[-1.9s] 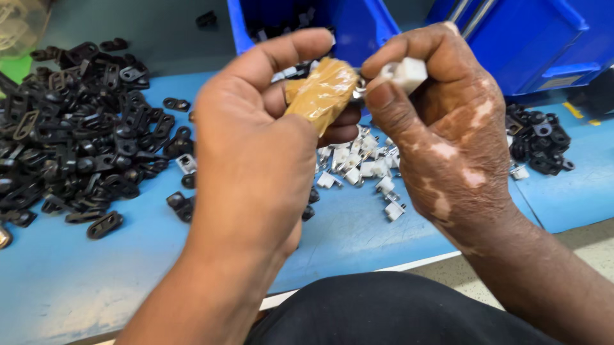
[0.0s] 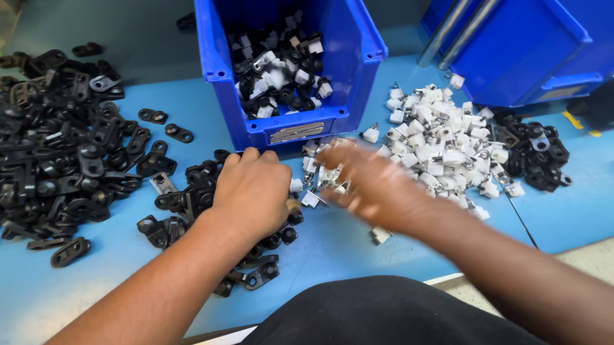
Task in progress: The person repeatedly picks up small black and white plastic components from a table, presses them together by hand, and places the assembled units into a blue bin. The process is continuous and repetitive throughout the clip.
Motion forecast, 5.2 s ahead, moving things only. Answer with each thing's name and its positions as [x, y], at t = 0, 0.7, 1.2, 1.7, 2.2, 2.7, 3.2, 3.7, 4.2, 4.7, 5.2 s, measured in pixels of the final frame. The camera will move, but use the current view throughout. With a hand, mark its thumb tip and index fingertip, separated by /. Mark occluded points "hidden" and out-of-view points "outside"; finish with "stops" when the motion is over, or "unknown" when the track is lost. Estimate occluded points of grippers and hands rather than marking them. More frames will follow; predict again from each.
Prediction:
black oval plastic base: hidden [319, 174] [309, 203] [299, 184] [293, 179] [295, 191] [246, 199] [249, 167] [223, 149] [292, 148] [337, 201]
white plastic block with metal plate: hidden [346, 177] [341, 185] [323, 194] [312, 171] [315, 186] [281, 163] [287, 155] [261, 166] [302, 167] [352, 208]
left hand: [288, 210]/[276, 190] [309, 163]/[321, 161] [289, 205]/[306, 190] [277, 189]/[305, 194] [273, 195]/[276, 146] [274, 206]/[271, 175] [219, 198]/[223, 170] [222, 172]/[200, 128] [215, 190]/[202, 153] [258, 152]/[266, 109] [303, 195]/[308, 150]
right hand: [327, 164]/[329, 151] [368, 172]/[361, 163] [338, 203]/[332, 181] [337, 205]/[330, 175] [318, 203]/[319, 148] [287, 217]/[309, 162] [265, 196]/[284, 143] [235, 164]/[254, 142] [254, 191]/[251, 152] [273, 213]/[316, 139] [328, 244]/[331, 187]

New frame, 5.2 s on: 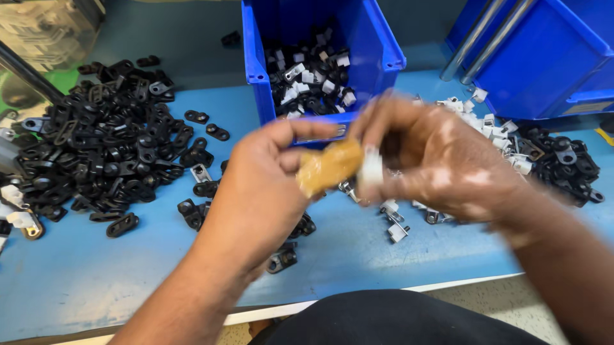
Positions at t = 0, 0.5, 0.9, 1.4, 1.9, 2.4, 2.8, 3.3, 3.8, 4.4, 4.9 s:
black oval plastic base: hidden hidden [272, 149] [311, 154] [338, 150] [348, 147] [329, 151] [294, 136] [192, 129] [283, 128] [394, 113]
white plastic block with metal plate: hidden hidden [348, 157] [332, 139] [336, 127] [346, 110] [343, 126] [308, 118] [223, 126] [319, 136] [398, 140]
left hand: [328, 163]/[334, 126] [292, 193]/[288, 181] [278, 156]/[283, 140] [291, 162]/[304, 147] [318, 159]/[323, 124] [332, 137]/[331, 92] [310, 146]/[308, 121] [286, 150]/[285, 126] [171, 140]/[179, 105] [262, 136]/[263, 111] [364, 131]/[362, 101]
right hand: [350, 200]/[354, 155] [333, 190]/[316, 175] [340, 172]/[339, 157] [334, 153]/[335, 123] [345, 141]/[338, 119] [336, 112]/[335, 96] [344, 149]/[349, 105] [293, 141]/[323, 101] [185, 137]/[229, 95] [292, 154]/[309, 129] [374, 169]/[410, 125]

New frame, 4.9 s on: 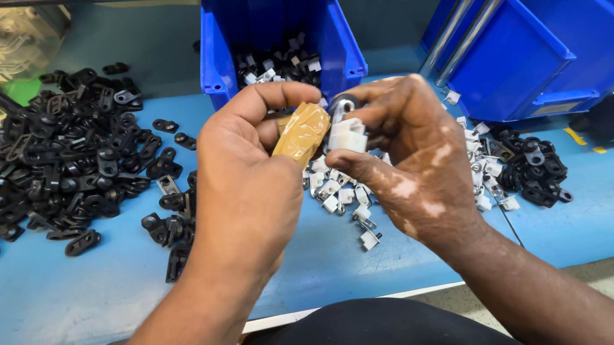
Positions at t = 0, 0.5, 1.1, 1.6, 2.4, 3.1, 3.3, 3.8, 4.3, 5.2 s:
black oval plastic base: [343, 108] [314, 120] hidden hidden hidden hidden hidden hidden hidden hidden
white plastic block with metal plate: [348, 134] [329, 124] hidden hidden hidden hidden hidden hidden hidden hidden
black oval plastic base: hidden hidden [239, 138] [165, 188] [257, 177] [262, 148] [277, 152] [268, 142] [270, 135] [243, 119]
white plastic block with metal plate: hidden hidden hidden hidden [291, 141] [280, 140] [286, 133] [285, 126] [294, 116] [287, 106]
left hand: [315, 126]/[314, 97] [268, 186]/[265, 176] [220, 144]/[224, 132] [152, 187]/[150, 172] [233, 174]/[247, 164] [245, 147]/[266, 160] [256, 151]/[272, 150] [257, 155]/[257, 112] [252, 139]/[254, 116] [224, 108]/[218, 72]
right hand: [326, 163]/[360, 120] [336, 169]/[335, 126] [278, 168]/[271, 148] [254, 181]/[232, 152] [295, 145]/[303, 135] [290, 150]/[282, 127] [286, 145]/[280, 121] [275, 147]/[288, 103] [267, 142]/[300, 100] [261, 125]/[281, 117]

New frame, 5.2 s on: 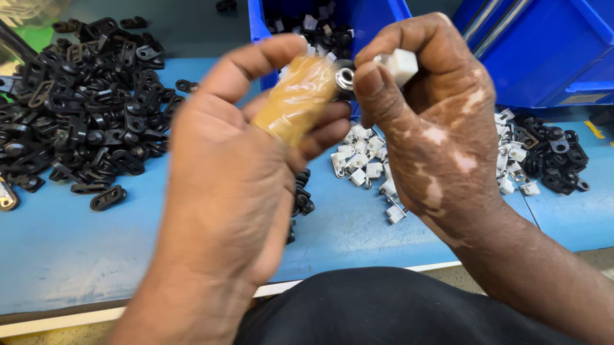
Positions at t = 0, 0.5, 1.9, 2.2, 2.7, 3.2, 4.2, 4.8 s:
black oval plastic base: [345, 79] [341, 84] [301, 258] [304, 269] hidden hidden hidden hidden
white plastic block with metal plate: [395, 67] [356, 109] [312, 255] [309, 262] hidden hidden hidden hidden
black oval plastic base: [238, 240] [238, 240] [238, 240] [236, 243] [235, 242] [238, 240] [290, 212] [334, 157]
white plastic block with metal plate: [395, 214] [395, 214] [395, 214] [395, 214] [395, 214] [395, 214] hidden [367, 135]
left hand: [337, 62]/[325, 20] [324, 94]/[318, 55] [208, 212]/[213, 194] [231, 271]/[237, 243] [221, 277]/[239, 241] [222, 277]/[243, 238] [270, 207]/[284, 192] [314, 157]/[341, 170]
right hand: [373, 85]/[379, 81] [348, 129]/[375, 91] [325, 266]/[308, 244] [313, 266]/[308, 260] [341, 275]/[332, 262] [329, 282]/[296, 281] [390, 214]/[378, 201] [375, 153]/[372, 139]

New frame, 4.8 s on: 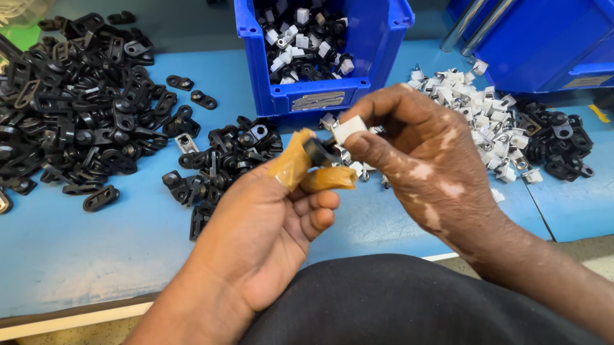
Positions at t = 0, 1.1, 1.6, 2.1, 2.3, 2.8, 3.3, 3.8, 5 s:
black oval plastic base: [319, 153] [327, 100] [339, 118] [337, 119] [361, 91] [320, 86] [389, 84] [385, 170] hidden
white plastic block with metal plate: [348, 130] [348, 88] [368, 90] [368, 84] [399, 85] [346, 106] [381, 119] [409, 173] hidden
left hand: [297, 154]/[327, 166] [311, 136]/[314, 86] [327, 92]/[322, 65] [316, 107]/[310, 90] [312, 110]/[305, 84] [307, 71]/[302, 20] [380, 87]/outside [303, 182]/[307, 165] [310, 141]/[332, 123]
right hand: [359, 149]/[356, 133] [345, 119]/[356, 71] [346, 114]/[379, 69] [354, 108]/[383, 77] [349, 91]/[366, 84] [334, 138]/[356, 85] [334, 159]/[409, 91] [408, 190]/[381, 150] [356, 137]/[362, 110]

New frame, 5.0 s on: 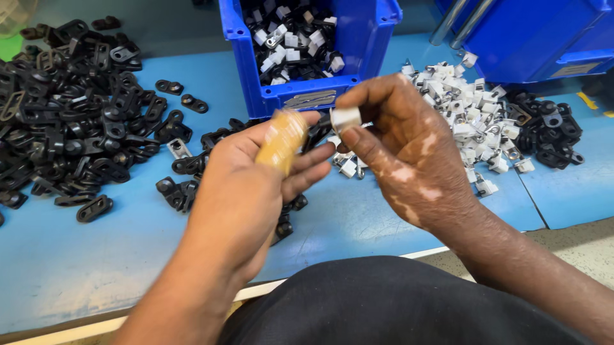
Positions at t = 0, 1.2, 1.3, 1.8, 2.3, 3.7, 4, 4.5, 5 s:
black oval plastic base: [315, 131] [327, 95] [324, 82] [328, 91] [337, 104] [352, 89] [346, 114] [348, 142] hidden
white plastic block with metal plate: [344, 119] [343, 85] [344, 71] [349, 71] [374, 76] [363, 107] [358, 126] [362, 145] hidden
left hand: [294, 141]/[316, 121] [321, 123]/[317, 82] [315, 122]/[313, 72] [317, 66]/[317, 49] [319, 80]/[316, 53] [308, 121]/[316, 53] [310, 113]/[321, 110] [290, 144]/[293, 128] [283, 147]/[293, 136]
right hand: [339, 135]/[344, 107] [345, 97]/[339, 70] [348, 92]/[345, 62] [346, 101]/[376, 53] [346, 99]/[379, 53] [335, 147]/[385, 94] [343, 157]/[373, 107] [370, 176]/[372, 138] [333, 142]/[326, 131]

